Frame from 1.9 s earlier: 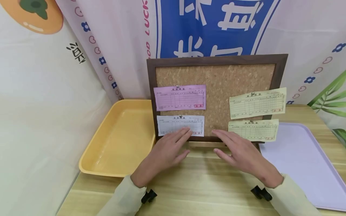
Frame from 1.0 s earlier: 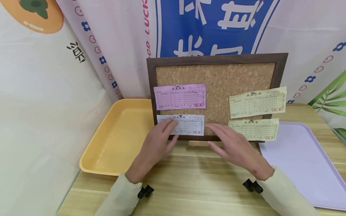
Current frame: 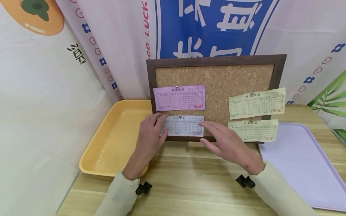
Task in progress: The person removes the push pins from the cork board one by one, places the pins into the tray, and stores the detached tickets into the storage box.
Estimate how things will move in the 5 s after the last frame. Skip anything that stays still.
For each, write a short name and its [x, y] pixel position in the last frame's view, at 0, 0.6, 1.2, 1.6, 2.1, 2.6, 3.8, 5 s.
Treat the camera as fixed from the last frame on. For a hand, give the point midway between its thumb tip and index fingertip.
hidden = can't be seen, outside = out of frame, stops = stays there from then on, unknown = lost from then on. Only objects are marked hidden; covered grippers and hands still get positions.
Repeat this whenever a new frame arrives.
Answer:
right hand: [195, 132] [188, 128] [181, 124] [179, 123] [177, 122] [176, 120] stops

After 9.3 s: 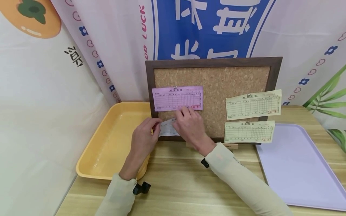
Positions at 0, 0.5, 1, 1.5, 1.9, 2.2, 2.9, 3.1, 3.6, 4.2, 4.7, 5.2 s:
white paper ticket: [175, 128] [173, 130] [175, 131] [165, 136] [162, 135] [153, 135] [145, 136] [139, 139] [136, 143] [134, 155] stops
left hand: [156, 123] [155, 123] [153, 125] [142, 129] [133, 130] [125, 132] [116, 135] [112, 137] [111, 140] [116, 137] [134, 125] [146, 111]
right hand: [174, 118] [174, 121] [180, 128] [203, 134] [230, 140] [252, 146] [271, 156] [270, 157] [269, 159] [268, 156] [245, 139] [214, 124]

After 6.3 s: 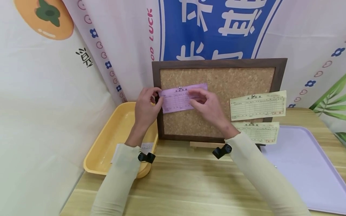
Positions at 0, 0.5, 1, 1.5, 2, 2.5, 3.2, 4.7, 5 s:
right hand: [184, 97] [180, 93] [179, 92] [179, 92] [180, 92] [179, 92] [179, 91] [174, 89] [173, 89]

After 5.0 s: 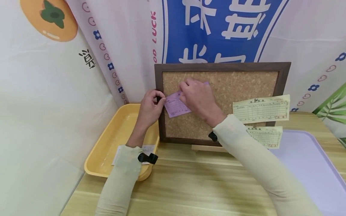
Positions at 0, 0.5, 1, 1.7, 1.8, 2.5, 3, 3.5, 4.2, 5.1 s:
pink paper ticket: [183, 105] [183, 106] [182, 106] [182, 106] [182, 106] [182, 106] [183, 105] [183, 107] [177, 122] [156, 132]
left hand: [160, 99] [161, 99] [161, 99] [160, 99] [160, 99] [160, 99] [160, 100] [157, 103] [154, 111] [133, 123]
right hand: [176, 91] [178, 90] [178, 90] [179, 90] [178, 90] [178, 91] [178, 92] [181, 98] [195, 112] [236, 129]

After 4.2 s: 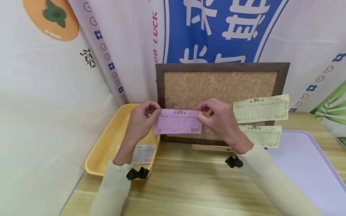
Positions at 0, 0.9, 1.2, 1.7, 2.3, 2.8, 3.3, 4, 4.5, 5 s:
pink paper ticket: [178, 121] [158, 131] [151, 134] [142, 139] [137, 149] stops
left hand: [155, 110] [134, 122] [127, 126] [120, 131] [118, 137] [121, 139] [129, 134] [174, 140] [201, 144] [223, 143]
right hand: [196, 111] [236, 128] [245, 132] [263, 142] [273, 149] [279, 153] [280, 153] [273, 148] [263, 139] [258, 135]

